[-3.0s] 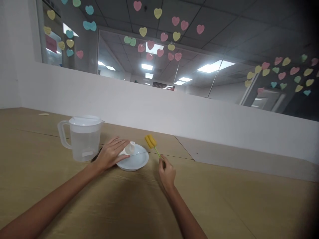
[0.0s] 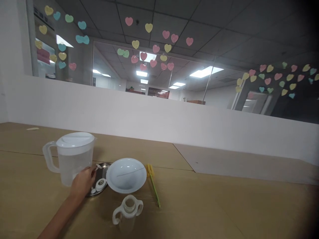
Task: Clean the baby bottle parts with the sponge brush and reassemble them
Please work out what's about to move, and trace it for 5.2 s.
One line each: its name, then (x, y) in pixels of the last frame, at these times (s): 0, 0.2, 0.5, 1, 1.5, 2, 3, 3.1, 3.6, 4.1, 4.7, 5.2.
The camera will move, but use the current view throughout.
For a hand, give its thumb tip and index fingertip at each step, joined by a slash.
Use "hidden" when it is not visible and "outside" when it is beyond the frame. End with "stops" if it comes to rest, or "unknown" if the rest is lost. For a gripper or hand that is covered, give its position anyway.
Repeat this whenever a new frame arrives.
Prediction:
thin wire straw brush: (131, 173) (131, 173) (131, 173) (133, 171) (137, 175) (120, 185) hidden hidden hidden (116, 179) (138, 155) (138, 162)
clear silicone bottle nipple: (98, 167) (101, 165) (106, 167) (116, 175) (120, 180) (119, 179) (114, 181) (115, 181) (117, 176) (118, 174) (122, 172) (129, 176)
left hand: (94, 171)/(97, 169) (97, 169)/(98, 167) (103, 172)/(104, 168) (114, 175)/(116, 172) (119, 182)/(121, 180) (119, 182)/(122, 179) (118, 183)/(120, 184) (117, 182)/(120, 181) (116, 178)/(120, 176) (116, 176)/(120, 172) (119, 173)/(123, 172) (128, 177)/(129, 178)

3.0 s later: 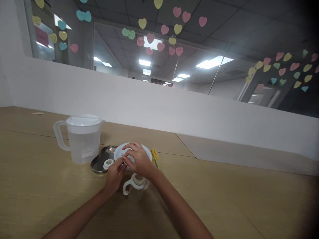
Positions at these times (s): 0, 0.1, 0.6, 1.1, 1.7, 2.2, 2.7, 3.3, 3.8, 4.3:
thin wire straw brush: hidden hidden hidden (132, 151) (150, 133) (144, 147) (140, 151) (131, 158) (131, 158) hidden
clear silicone bottle nipple: (123, 161) (124, 161) (126, 156) (127, 155) (130, 154) (136, 159) (140, 150) (140, 176) (139, 175) (128, 158)
white bottle collar ring: (108, 164) (108, 164) (108, 164) (108, 164) (108, 164) (108, 164) (108, 164) (108, 158) (105, 146) (131, 163)
left hand: (127, 162)/(129, 164) (127, 161)/(129, 162) (126, 157)/(129, 156) (125, 156)/(129, 153) (128, 154)/(130, 154) (135, 159)/(136, 160) (138, 152)/(140, 154) (112, 155)/(114, 155) (105, 144)/(102, 146) (122, 151)/(123, 156)
right hand: (124, 157)/(125, 160) (125, 156)/(125, 160) (130, 150)/(127, 156) (138, 149)/(134, 154) (158, 131)/(155, 133) (151, 144)/(150, 144) (142, 143)/(140, 133) (142, 156)/(142, 150) (133, 170)/(142, 167) (122, 170)/(119, 155)

